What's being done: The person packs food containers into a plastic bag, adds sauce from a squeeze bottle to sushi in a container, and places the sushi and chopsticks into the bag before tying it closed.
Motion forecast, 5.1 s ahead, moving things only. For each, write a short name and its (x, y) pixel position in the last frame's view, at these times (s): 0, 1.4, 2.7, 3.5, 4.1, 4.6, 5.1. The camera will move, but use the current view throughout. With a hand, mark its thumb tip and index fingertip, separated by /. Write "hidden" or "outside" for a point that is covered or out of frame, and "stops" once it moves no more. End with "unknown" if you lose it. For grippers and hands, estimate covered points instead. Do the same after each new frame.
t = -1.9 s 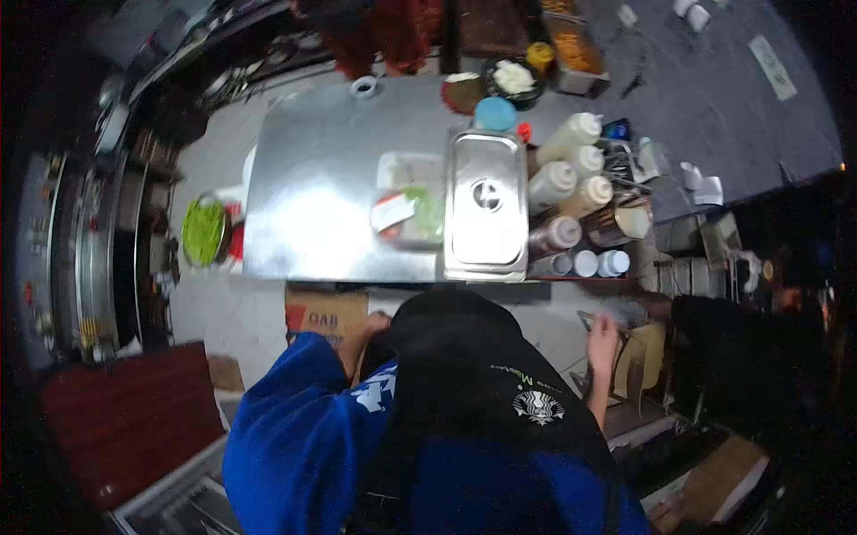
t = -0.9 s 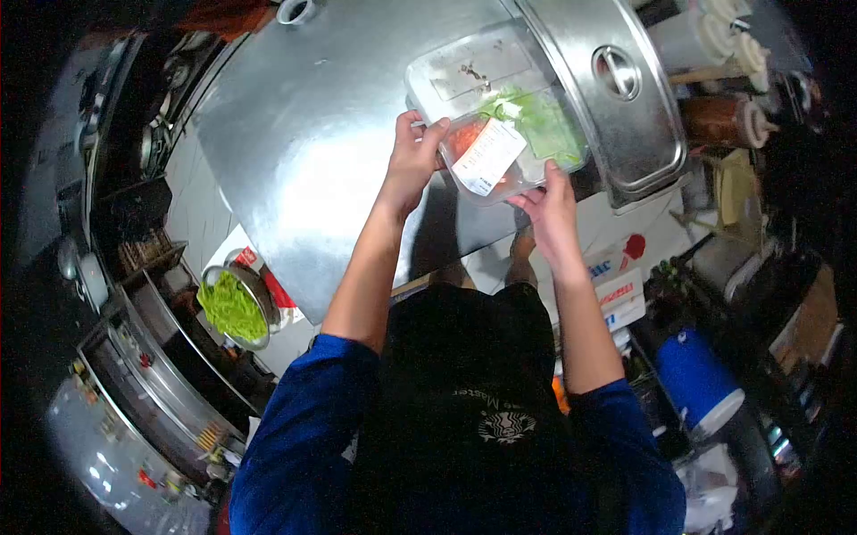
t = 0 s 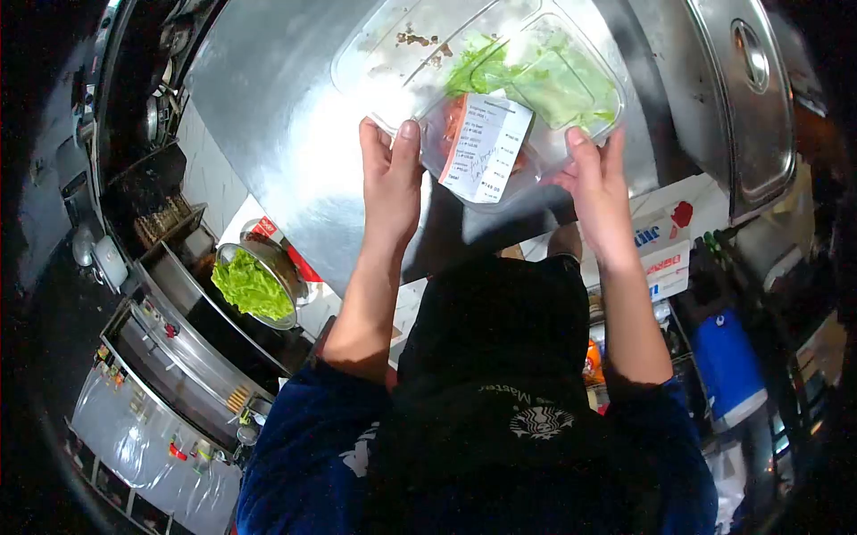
clear meal container with beef, kimchi and lettuce: (482, 96) (322, 216) (341, 178) stops
clear lid with receipt: (482, 91) (320, 211) (338, 186) (360, 194) (326, 289) (629, 187) (655, 174)
clear meal container with chicken, kimchi and lettuce: hidden (489, 72) (489, 72) (489, 72) (489, 72) (485, 69) (454, 94)
clear plastic lid: hidden (490, 64) (490, 64) (490, 64) (490, 64) (485, 62) (454, 87)
left hand: (406, 120)/(398, 105) (268, 236)/(263, 227) (253, 171)/(248, 181) (277, 242)/(266, 249) (209, 341)/(219, 316) (323, 63)/(315, 59) (283, 72)/(290, 68)
right hand: (574, 128)/(583, 110) (385, 242)/(388, 208) (371, 207)/(368, 152) (381, 208)/(390, 148) (381, 278)/(374, 257) (693, 302)/(703, 277) (708, 252)/(722, 229)

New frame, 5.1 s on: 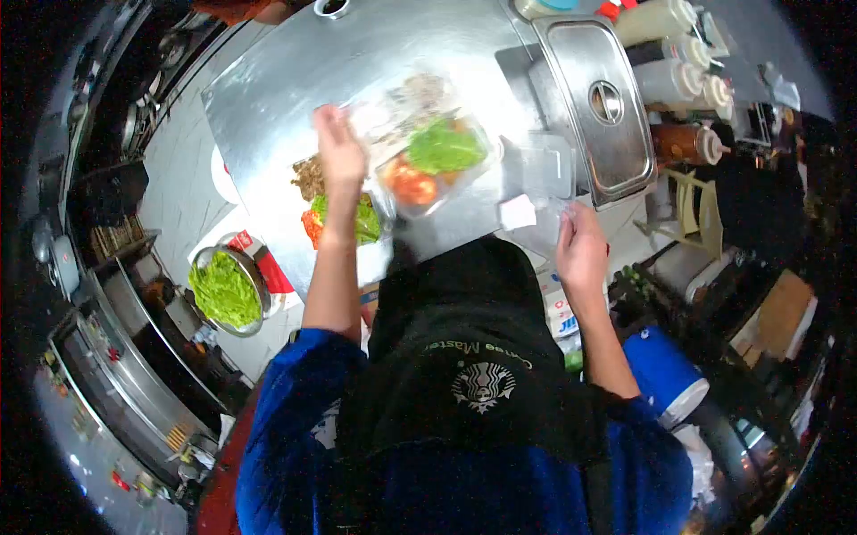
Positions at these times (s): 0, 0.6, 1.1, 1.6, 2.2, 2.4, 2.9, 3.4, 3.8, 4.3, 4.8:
clear lid with receipt: (538, 190) (514, 166) (520, 130) stops
clear meal container with chicken, kimchi and lettuce: (419, 144) (310, 252) (433, 186) (444, 160) (453, 156) (449, 157) (443, 162) (446, 164) (455, 175) (463, 170) (439, 180)
clear plastic lid: (419, 140) (306, 250) (432, 182) (444, 156) (453, 151) (449, 153) (471, 165) (465, 195) (455, 171) (463, 166) (439, 176)
left hand: (338, 112)/(335, 111) (226, 257)/(231, 251) (354, 134)/(353, 139) (387, 96)/(382, 108) (381, 89)/(377, 98) (385, 85)/(381, 98) (416, 162)/(409, 148) (412, 188)/(401, 199) (388, 127)/(376, 121) (383, 118)/(377, 124) (394, 112)/(368, 128)
right hand: (568, 217)/(576, 204) (548, 185)/(567, 160) (498, 143)/(498, 137) (485, 117)/(480, 130) (481, 114)/(474, 120) (479, 114)/(474, 123) (487, 132)/(480, 134) (500, 146)/(496, 129) (489, 140)/(481, 144) (479, 129)/(473, 137) (469, 120)/(460, 134)

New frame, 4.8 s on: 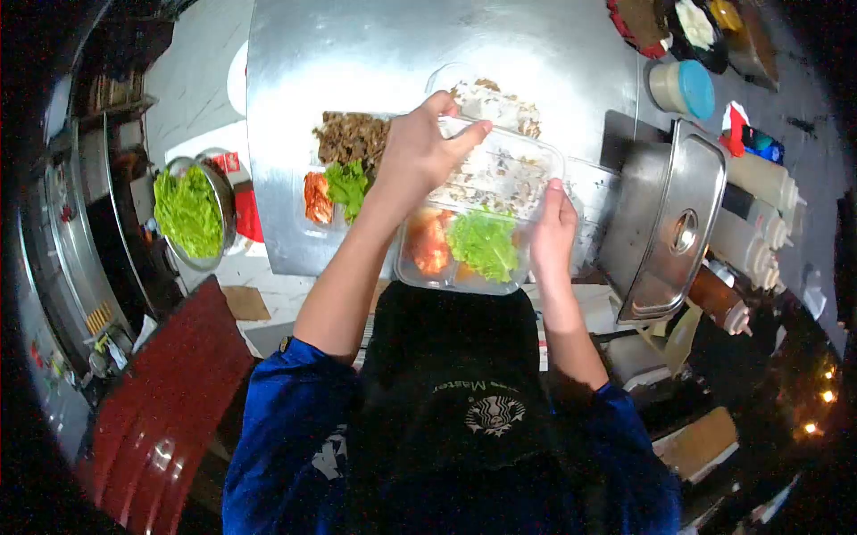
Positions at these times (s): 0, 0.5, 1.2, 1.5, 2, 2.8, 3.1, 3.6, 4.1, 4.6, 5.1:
clear meal container with chicken, kimchi and lettuce: (479, 209) (477, 164) (501, 192) (430, 265) (407, 253) (431, 211) (437, 201) (440, 184) (483, 153) (492, 142) (497, 132)
clear plastic lid: (481, 205) (477, 159) (502, 189) (431, 265) (408, 256) (432, 216) (439, 207) (442, 187) (483, 149) (494, 137) (498, 127)
clear plastic lid: (493, 102) (493, 102) (493, 102) (493, 102) (482, 141) (505, 125) (500, 132) (495, 118) hidden hidden hidden
left hand: (490, 127)/(445, 125) (492, 80)/(462, 69) (478, 126)/(457, 115) (376, 200)/(359, 195) (362, 204)/(341, 199) (385, 157)/(358, 161) (396, 153)/(366, 155) (399, 126)/(373, 132) (481, 55)/(467, 59) (470, 99)/(462, 75) (496, 306)/(509, 295)
right hand: (559, 179)/(535, 181) (570, 268)/(590, 254) (569, 294)/(572, 290) (564, 240)/(564, 234) (542, 99)/(552, 101) (543, 131)/(565, 125) (536, 146)/(565, 129) (550, 98)/(559, 82) (587, 185)/(592, 174) (572, 294)/(574, 295) (796, 323)/(800, 316)

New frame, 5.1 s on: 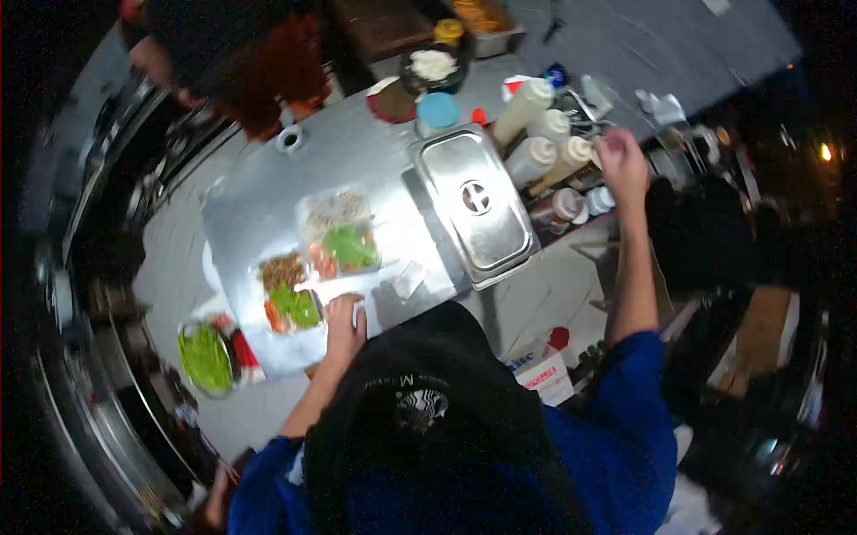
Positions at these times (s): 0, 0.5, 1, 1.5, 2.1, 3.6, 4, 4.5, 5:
clear lid with receipt: (418, 261) (418, 261) (418, 261) (418, 261) (418, 261) (418, 261) (413, 269) (422, 281) (285, 299)
squeeze bottle of cream-colored sauce: (522, 111) (516, 107) (377, 200) (314, 306) (325, 315) (528, 84) (517, 111) stops
left hand: (361, 312)/(360, 300) (312, 378)/(305, 369) (337, 313)/(278, 252) (319, 379)/(317, 359) (353, 436)/(358, 435) (390, 276)/(384, 283) (390, 278)/(386, 278) (398, 294)/(392, 280) (256, 336)/(254, 323)
right hand: (601, 143)/(610, 135) (523, 81)/(538, 71) (412, 139)/(423, 54) (275, 310)/(280, 277) (284, 316)/(297, 288) (529, 75)/(553, 47) (540, 100)/(547, 73) (514, 195)/(513, 170) (290, 273)/(279, 260)

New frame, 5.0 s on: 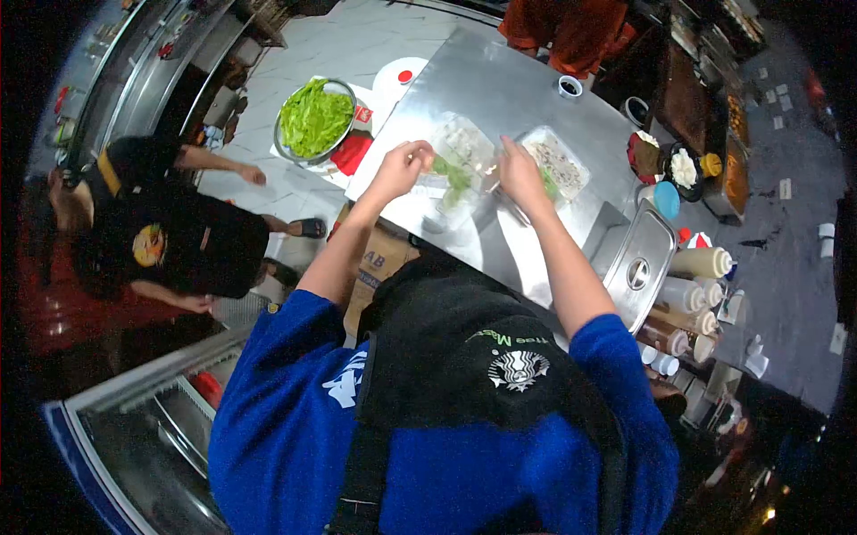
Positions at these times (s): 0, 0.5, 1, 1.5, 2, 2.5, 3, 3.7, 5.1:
clear meal container with beef, kimchi and lettuce: (451, 165) (451, 165) (451, 165) (451, 165) (451, 165) (451, 165) (451, 165) (445, 186) (446, 183)
clear lid with receipt: (455, 163) (453, 166) (455, 168) (439, 183) (444, 184) (447, 169) (447, 169) (445, 179) (445, 180)
left hand: (418, 156)/(428, 147) (415, 140)/(419, 135) (407, 144)/(409, 144) (426, 141)/(427, 119) (405, 177)/(407, 160) (403, 213)/(393, 158) (395, 196)/(380, 174) (390, 268)/(377, 253) (428, 213)/(433, 193)
right hand: (504, 158)/(505, 141) (488, 133)/(488, 131) (485, 137)/(484, 134) (448, 143)/(457, 127) (435, 172)/(465, 161) (438, 189)/(428, 163) (424, 212)/(433, 171) (437, 193)/(448, 162) (449, 241)/(459, 238)

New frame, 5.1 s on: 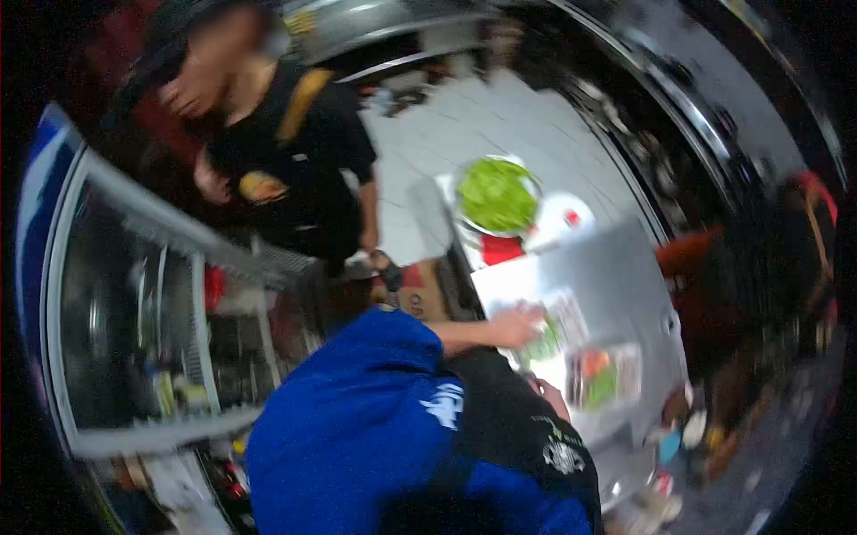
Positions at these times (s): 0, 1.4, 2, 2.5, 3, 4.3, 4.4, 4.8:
left hand: (524, 344)/(538, 333) (329, 382)/(332, 381) (187, 495)/(178, 493) (310, 444)/(310, 438) (350, 499)/(352, 502) outside stops
right hand: (530, 381)/(533, 381) (333, 484)/(323, 452) (446, 427)/(452, 427) (456, 441)/(460, 435) (508, 356)/(513, 351) (386, 516)/(392, 513) (385, 514)/(391, 511) (385, 507)/(391, 504)

